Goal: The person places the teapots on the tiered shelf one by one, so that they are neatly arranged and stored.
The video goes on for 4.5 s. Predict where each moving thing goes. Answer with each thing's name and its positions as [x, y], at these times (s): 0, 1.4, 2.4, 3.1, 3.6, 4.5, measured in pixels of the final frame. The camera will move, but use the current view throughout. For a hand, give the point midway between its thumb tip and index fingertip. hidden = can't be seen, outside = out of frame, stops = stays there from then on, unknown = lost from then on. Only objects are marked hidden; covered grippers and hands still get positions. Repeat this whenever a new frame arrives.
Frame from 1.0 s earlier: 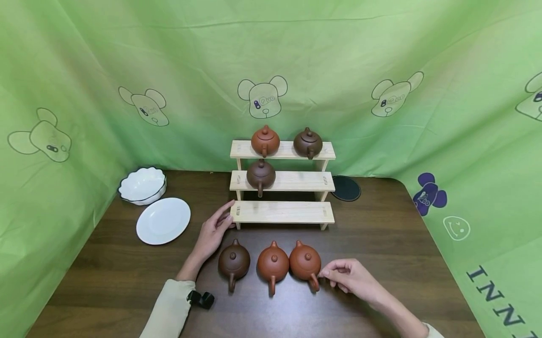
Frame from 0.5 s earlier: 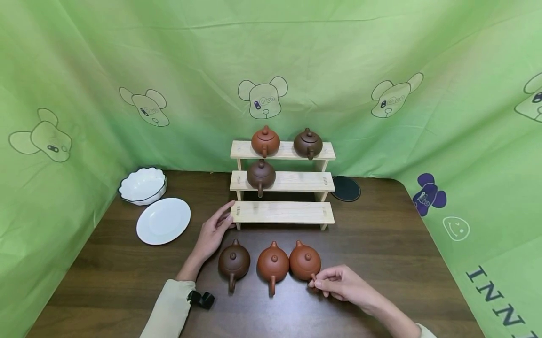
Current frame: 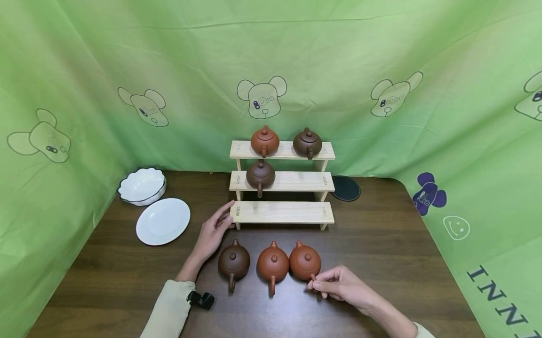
red-brown clay teapot: [305, 262] [310, 234] [312, 204] [311, 187] [307, 180] [306, 177]
right hand: [314, 290] [325, 262] [323, 224] [317, 203] [309, 195] [308, 191]

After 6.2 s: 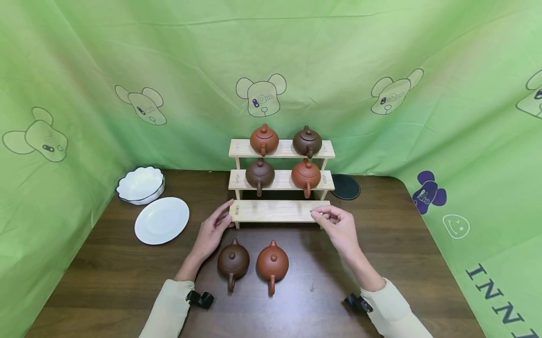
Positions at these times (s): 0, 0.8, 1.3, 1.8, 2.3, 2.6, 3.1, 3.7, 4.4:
right hand: [317, 214] [311, 237] [300, 254] [292, 270] [286, 288] [280, 296] [275, 297] [281, 291] [282, 285]

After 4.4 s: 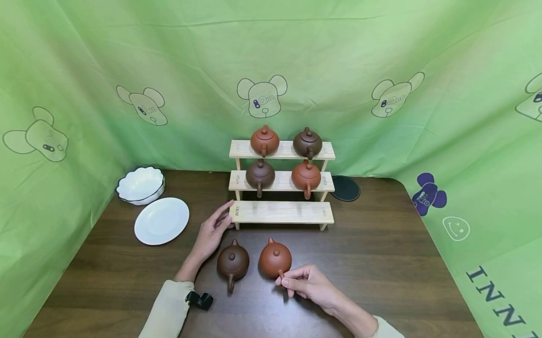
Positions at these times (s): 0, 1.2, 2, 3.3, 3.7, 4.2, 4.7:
red-brown clay teapot: [275, 260] [264, 224] [255, 214] [255, 209] stops
right hand: [282, 287] [263, 247] [252, 233] [254, 228] [256, 230] [262, 232] [267, 241]

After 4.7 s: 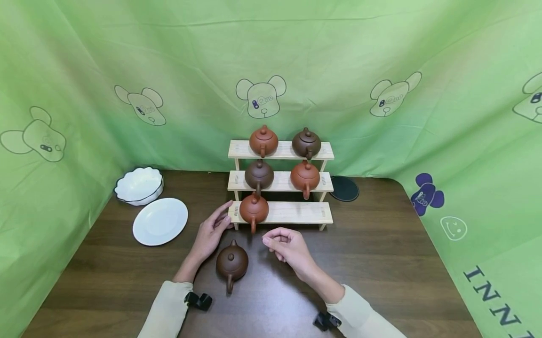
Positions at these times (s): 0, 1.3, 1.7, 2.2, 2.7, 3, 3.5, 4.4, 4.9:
dark brown clay teapot: [232, 262] [232, 262] [232, 262] [232, 262] [235, 264] [235, 265] [242, 268] [276, 254] [290, 237]
right hand: [266, 242] [247, 290] [240, 297] [235, 298] [242, 295] [241, 294] [254, 289] [289, 279] [301, 261]

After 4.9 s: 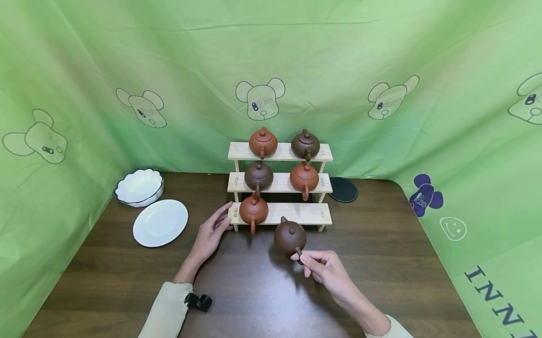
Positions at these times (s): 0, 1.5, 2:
dark brown clay teapot: [290, 238] [306, 212] [307, 212]
right hand: [300, 262] [310, 230] [310, 230]

